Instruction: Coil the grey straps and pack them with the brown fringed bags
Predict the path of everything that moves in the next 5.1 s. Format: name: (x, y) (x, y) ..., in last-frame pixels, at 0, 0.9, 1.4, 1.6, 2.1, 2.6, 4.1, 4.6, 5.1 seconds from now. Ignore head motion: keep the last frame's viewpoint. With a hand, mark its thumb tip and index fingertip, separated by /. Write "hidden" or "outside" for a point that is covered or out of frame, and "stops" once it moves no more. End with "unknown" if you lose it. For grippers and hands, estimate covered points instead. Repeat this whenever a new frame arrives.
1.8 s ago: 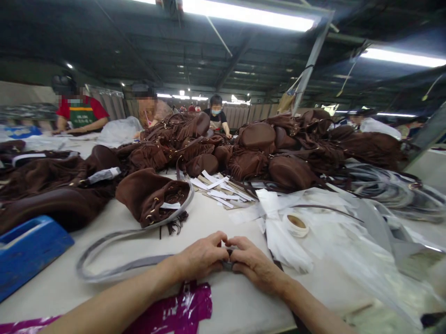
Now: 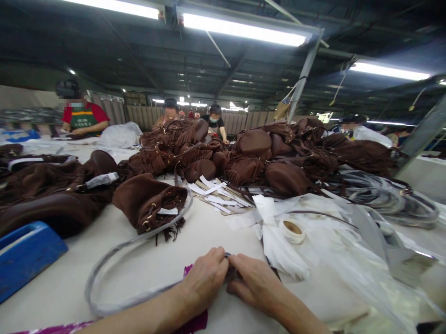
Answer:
grey plastic-wrapped strap: (91, 281) (107, 268) (118, 264) (123, 253) (130, 255) (136, 255) (148, 250) (148, 255) (158, 252)
left hand: (223, 271)/(225, 273) (220, 277)/(225, 272) (222, 276)/(225, 275) (216, 281)/(217, 280) (212, 276)/(221, 266) (220, 276)/(222, 275) (220, 271)/(225, 270) (205, 286)/(228, 279) (222, 273)/(232, 257)
right hand: (235, 277)/(231, 274) (231, 278)/(227, 280) (233, 276)/(229, 277) (235, 289)/(233, 289) (234, 278)/(230, 278) (236, 279)/(231, 275) (235, 269)/(228, 268) (230, 276)/(226, 277) (235, 269)/(225, 265)

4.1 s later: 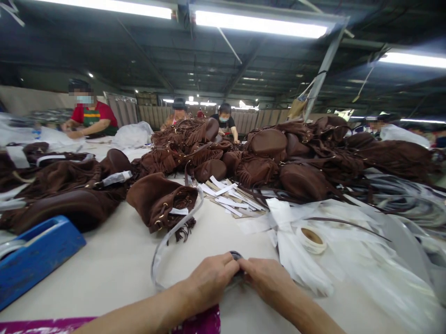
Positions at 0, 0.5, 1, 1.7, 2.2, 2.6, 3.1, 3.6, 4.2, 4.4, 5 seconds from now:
grey plastic-wrapped strap: (159, 250) (159, 256) (169, 254) (165, 254) (170, 255) (179, 256) (186, 251) (245, 271) (247, 275) (246, 260) (240, 260)
left hand: (232, 279)/(238, 278) (217, 294)/(242, 289) (235, 280)/(246, 264) (227, 279)/(232, 282) (233, 284)/(239, 280) (241, 285)/(242, 286) (243, 287)/(243, 285) (224, 280)/(239, 278) (229, 273)/(239, 272) (237, 280)/(241, 274) (232, 270)/(234, 267)
right hand: (248, 277)/(241, 275) (243, 285)/(239, 286) (248, 277)/(238, 272) (247, 289)/(245, 297) (252, 294)/(248, 298) (254, 291)/(244, 287) (256, 288)/(246, 285) (260, 288)/(255, 291) (262, 292)/(258, 297) (260, 288)/(249, 285) (250, 277)/(241, 272)

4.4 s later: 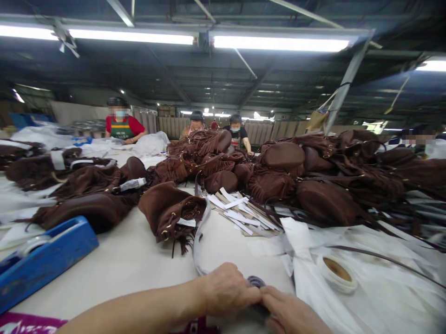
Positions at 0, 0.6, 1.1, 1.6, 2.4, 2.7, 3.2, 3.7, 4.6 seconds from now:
grey plastic-wrapped strap: (255, 286) (248, 285) (242, 286) (240, 284) (237, 286) (243, 284) (242, 286) (239, 273) (237, 276)
left hand: (244, 310)/(249, 303) (239, 296)/(241, 293) (232, 294)/(234, 292) (228, 292)/(243, 278) (229, 310)/(243, 276) (237, 290)/(242, 285) (238, 301)/(240, 290) (237, 292)/(236, 292) (233, 292)/(233, 290)
right hand: (271, 325)/(259, 318) (259, 308)/(249, 300) (253, 304)/(248, 305) (252, 305)/(245, 304) (255, 303)/(248, 303) (257, 302)/(250, 304) (254, 307)/(247, 312) (245, 296)/(237, 294) (244, 297)/(239, 297)

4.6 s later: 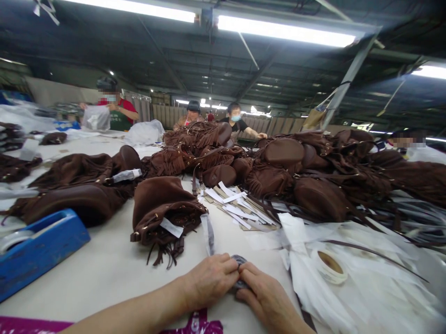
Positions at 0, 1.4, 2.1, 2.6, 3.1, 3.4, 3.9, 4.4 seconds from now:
grey plastic-wrapped strap: (238, 271) (234, 265) (229, 250) (215, 227) (195, 222) (185, 236) (183, 277) (187, 259)
brown fringed bag: (166, 214) (167, 217) (158, 214) (152, 213) stops
left hand: (234, 287)/(233, 285) (225, 278)/(232, 264) (208, 250)/(231, 233) (206, 229)/(215, 210) (197, 221)/(198, 202) (182, 230)/(191, 220) (187, 267)/(199, 263) (169, 274)/(183, 255)
right hand: (244, 291)/(239, 291) (241, 281)/(232, 278) (236, 252)/(234, 261) (224, 229)/(220, 230) (194, 236)/(192, 236) (185, 250)/(179, 248) (190, 257)/(186, 270) (180, 272)/(181, 273)

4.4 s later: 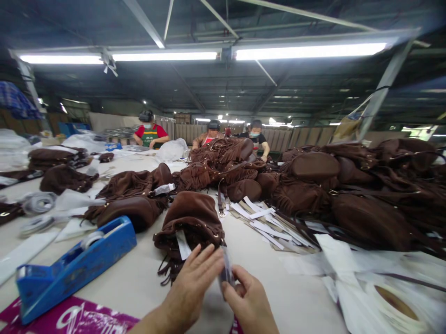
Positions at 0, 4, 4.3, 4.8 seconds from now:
grey plastic-wrapped strap: (225, 269) (203, 279) (202, 281) (205, 294)
white and brown paper strip: hidden (248, 230) (275, 276) (224, 299)
left hand: (210, 282)/(222, 265) (193, 275)/(204, 278) (192, 280)/(201, 280) (198, 286)/(204, 293)
right hand: (219, 281)/(220, 283) (263, 248)/(255, 233) (276, 280)/(273, 280) (229, 301)/(234, 299)

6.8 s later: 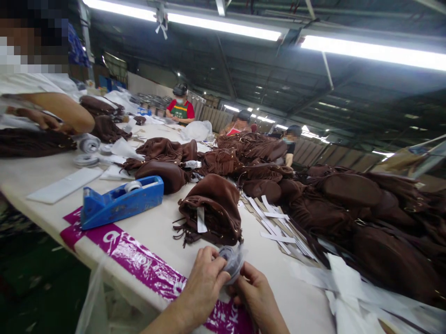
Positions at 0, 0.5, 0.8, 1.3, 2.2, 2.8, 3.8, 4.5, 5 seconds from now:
grey plastic-wrapped strap: (231, 263) (233, 264) (232, 262) (233, 260) (226, 248) (221, 248) (226, 251) (215, 253) (215, 258)
white and brown paper strip: hidden hidden hidden (220, 249) (216, 240) (220, 253) (218, 265) (221, 251) (222, 256)
left hand: (227, 274)/(229, 278) (229, 278)/(231, 280) (227, 276)/(229, 277) (224, 273)/(227, 272) (220, 260)/(219, 258) (216, 260)/(219, 244) (217, 256)/(218, 244) (214, 257)/(221, 257) (216, 267)/(220, 262)
right hand: (228, 271)/(227, 273) (227, 271)/(227, 264) (227, 275)/(225, 259) (233, 269)/(234, 256) (226, 253)/(230, 246) (225, 256)/(225, 245) (220, 279)/(214, 277) (220, 256)/(223, 264) (223, 261)/(226, 245)

